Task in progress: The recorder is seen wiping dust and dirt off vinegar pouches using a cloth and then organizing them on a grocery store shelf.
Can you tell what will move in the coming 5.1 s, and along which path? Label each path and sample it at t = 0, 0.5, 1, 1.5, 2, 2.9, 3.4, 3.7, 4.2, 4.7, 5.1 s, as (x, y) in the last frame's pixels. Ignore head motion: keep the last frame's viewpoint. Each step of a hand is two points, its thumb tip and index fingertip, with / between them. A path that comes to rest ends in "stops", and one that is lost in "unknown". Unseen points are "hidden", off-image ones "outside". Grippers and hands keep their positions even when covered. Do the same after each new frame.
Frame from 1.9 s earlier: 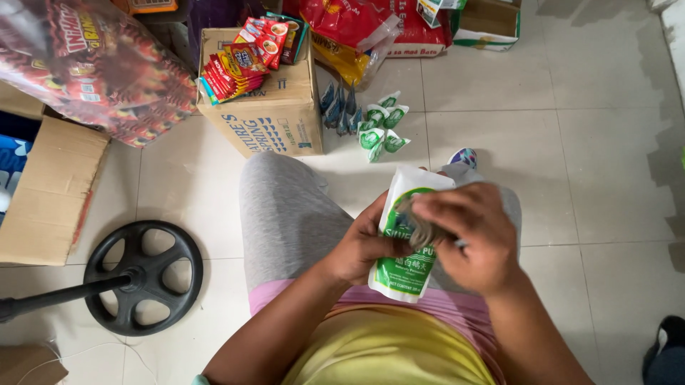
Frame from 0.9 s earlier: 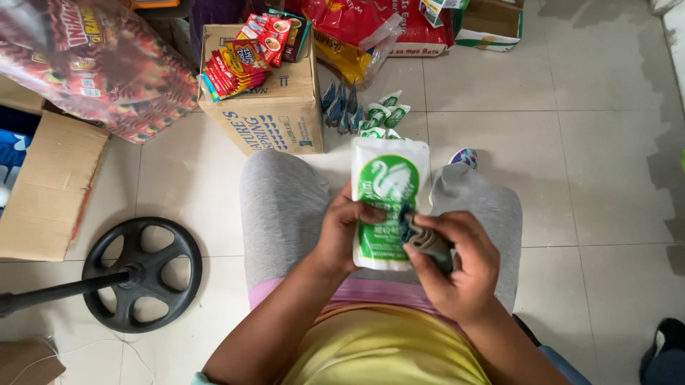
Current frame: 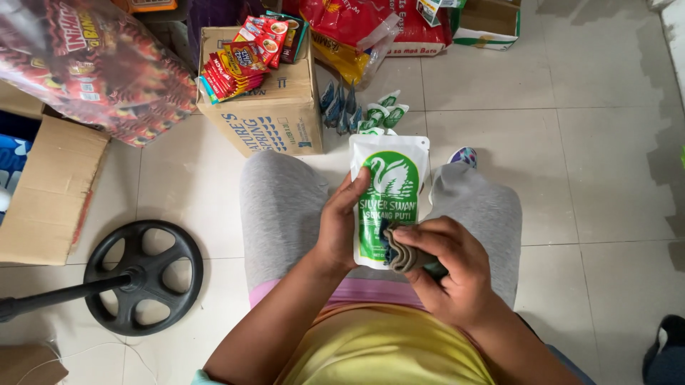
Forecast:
green and white vinegar pouch: (389, 202) (401, 213) (412, 229) (414, 235) (387, 211) (423, 250) (398, 212) (421, 237) (395, 209) (396, 211) (406, 231)
folded grey-brown and blue cloth: (410, 251) (413, 236) (436, 204) (431, 215) (405, 261) (445, 193) (401, 264) (438, 212) (414, 247) (430, 247) (443, 208)
left hand: (363, 169)/(391, 161) (370, 176)/(401, 174) (381, 191)/(417, 190) (387, 197)/(419, 198) (352, 174)/(391, 173) (406, 217)/(431, 211) (367, 180)/(398, 173) (399, 202)/(429, 194) (358, 172)/(399, 167) (360, 176)/(395, 171) (372, 194)/(406, 188)
right hand: (401, 260)/(403, 231) (411, 242)/(417, 216) (439, 200)/(441, 182) (437, 223)/(432, 203) (406, 269)/(403, 243) (453, 202)/(446, 177) (402, 269)/(400, 255) (446, 207)/(449, 194) (419, 255)/(409, 244) (419, 250)/(434, 226) (433, 208)/(447, 187)

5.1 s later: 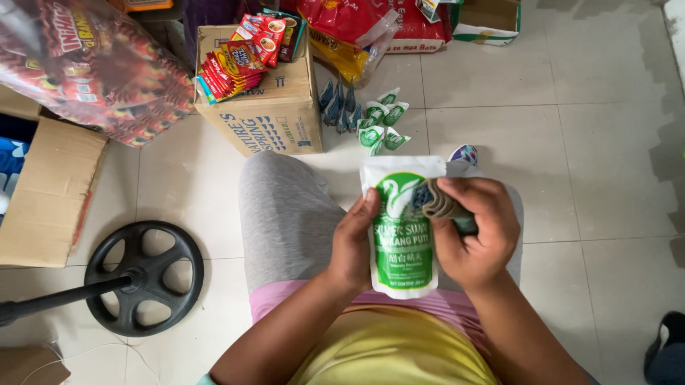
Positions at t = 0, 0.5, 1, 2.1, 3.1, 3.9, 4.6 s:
green and white vinegar pouch: (404, 227) (385, 206) (408, 224) (390, 198) (368, 195) (422, 243) (399, 216)
folded grey-brown and blue cloth: (440, 203) (413, 251) (439, 207) (397, 266) (388, 271) (437, 199) (439, 216)
left hand: (369, 190)/(403, 183) (346, 172)/(381, 163) (376, 188)/(410, 181) (356, 164)/(395, 157) (338, 170)/(366, 152) (398, 206)/(425, 201) (362, 178)/(393, 172)
right hand: (430, 203)/(444, 182) (407, 254)/(412, 226) (435, 208)/(449, 188) (404, 270)/(394, 253) (392, 275)/(378, 265) (441, 210)/(440, 186) (443, 209)/(442, 184)

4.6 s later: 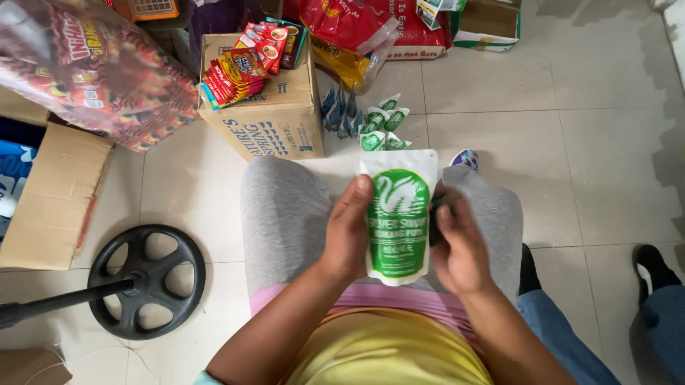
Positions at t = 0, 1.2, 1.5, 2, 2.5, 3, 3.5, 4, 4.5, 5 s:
green and white vinegar pouch: (398, 217) (394, 190) (417, 205) (413, 207) (421, 220) (433, 250) (423, 230) (390, 199) (401, 209) (404, 194)
folded grey-brown and blue cloth: (438, 217) (468, 207) (419, 235) (396, 247) (419, 227) (458, 190) (433, 216) (395, 255) (416, 226) (436, 220)
left hand: (361, 179)/(392, 173) (377, 200)/(410, 164) (392, 248)/(410, 165) (391, 258)/(410, 168) (399, 266)/(416, 185) (417, 297)/(441, 210) (406, 279)/(430, 190) (363, 240)/(397, 163) (379, 210)/(398, 182) (389, 197)/(394, 157)
right hand: (442, 210)/(441, 185) (454, 237)/(465, 199) (425, 234)/(429, 214) (415, 248)/(396, 225) (436, 229)/(432, 204) (466, 194)/(468, 173) (443, 214)/(431, 199) (414, 266)/(393, 241) (426, 229)/(426, 205) (440, 225)/(429, 195)

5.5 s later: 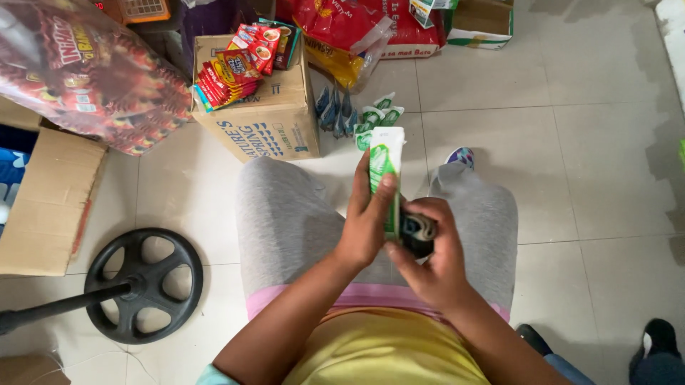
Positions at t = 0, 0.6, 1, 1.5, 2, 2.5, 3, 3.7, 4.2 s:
green and white vinegar pouch: (385, 186) (387, 194) (388, 200) (394, 204) (396, 209) (392, 204) (410, 222) (401, 214) (408, 227)
folded grey-brown and blue cloth: (417, 232) (383, 230) (366, 254) (394, 225) (375, 258) (373, 260) (406, 213) (383, 241) (427, 195)
left hand: (387, 176)/(373, 149) (355, 169)/(412, 171) (355, 167)/(411, 172) (361, 177)/(419, 174) (367, 179)/(416, 192) (363, 176)/(412, 180) (384, 195)/(426, 198) (372, 181)/(429, 188) (385, 197)/(424, 238)
right hand: (392, 243)/(420, 207) (388, 239)/(380, 218) (376, 257)/(377, 239) (403, 237)/(407, 217) (391, 265)/(380, 248) (387, 261)/(385, 241) (418, 217)/(426, 196) (397, 248)/(398, 226) (432, 196)/(438, 178)

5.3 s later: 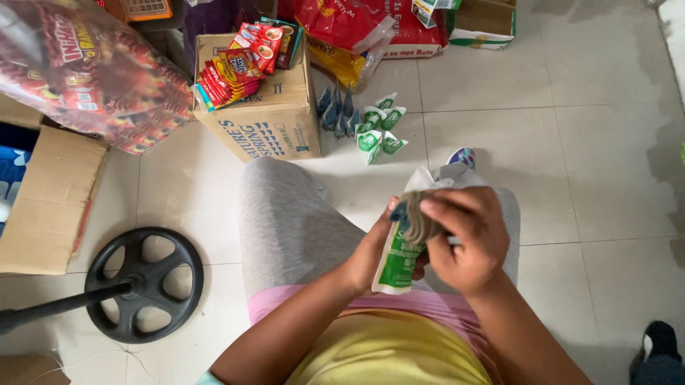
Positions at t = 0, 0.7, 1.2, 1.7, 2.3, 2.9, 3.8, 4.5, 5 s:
green and white vinegar pouch: (408, 231) (408, 233) (400, 216) (403, 219) (399, 215) (370, 209) (376, 180) (390, 193) (382, 178)
folded grey-brown and blue cloth: (415, 218) (427, 219) (374, 267) (376, 261) (376, 264) (452, 224) (430, 238) (437, 221) (432, 227)
left hand: (385, 201)/(429, 234) (387, 201)/(431, 239) (372, 184)/(428, 188) (375, 187)/(424, 196) (373, 185)/(421, 195) (330, 188)/(389, 164) (384, 192)/(389, 163) (390, 196)/(403, 176) (364, 159)/(393, 152)
right hand: (425, 224)/(422, 209) (434, 225)/(429, 210) (386, 270)/(377, 261) (398, 260)/(389, 250) (391, 264)/(387, 250) (452, 231)/(465, 216) (422, 251)/(439, 222) (424, 222)/(440, 201) (420, 230)/(447, 210)

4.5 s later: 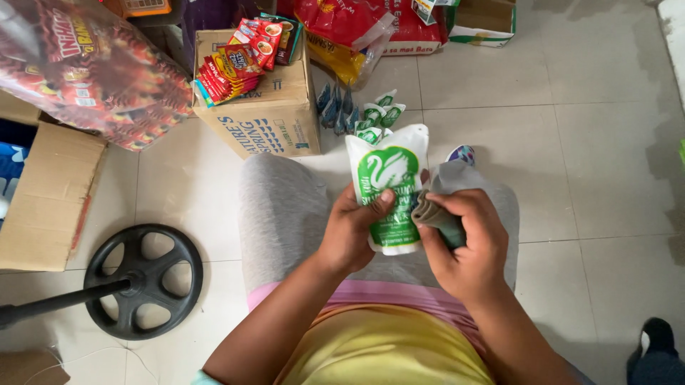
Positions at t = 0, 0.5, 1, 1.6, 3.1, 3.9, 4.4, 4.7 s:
green and white vinegar pouch: (390, 190) (381, 175) (381, 171) (386, 174) (373, 165) (376, 163) (384, 171) (431, 213)
folded grey-brown and blue cloth: (437, 218) (432, 224) (430, 208) (432, 213) (425, 232) (472, 240) (442, 224) (483, 182)
left hand: (390, 193)/(403, 172) (364, 156)/(393, 148) (403, 174)/(406, 152) (408, 180)/(410, 163) (416, 186)/(382, 153) (406, 191)/(392, 146) (405, 193)/(401, 158) (443, 239)/(441, 194)
right hand: (423, 219)/(440, 198) (419, 228)/(447, 207) (423, 205)/(430, 192) (433, 211)/(439, 198) (426, 226)/(422, 202) (461, 250)/(479, 222) (436, 230)/(447, 210) (472, 179)/(501, 173)

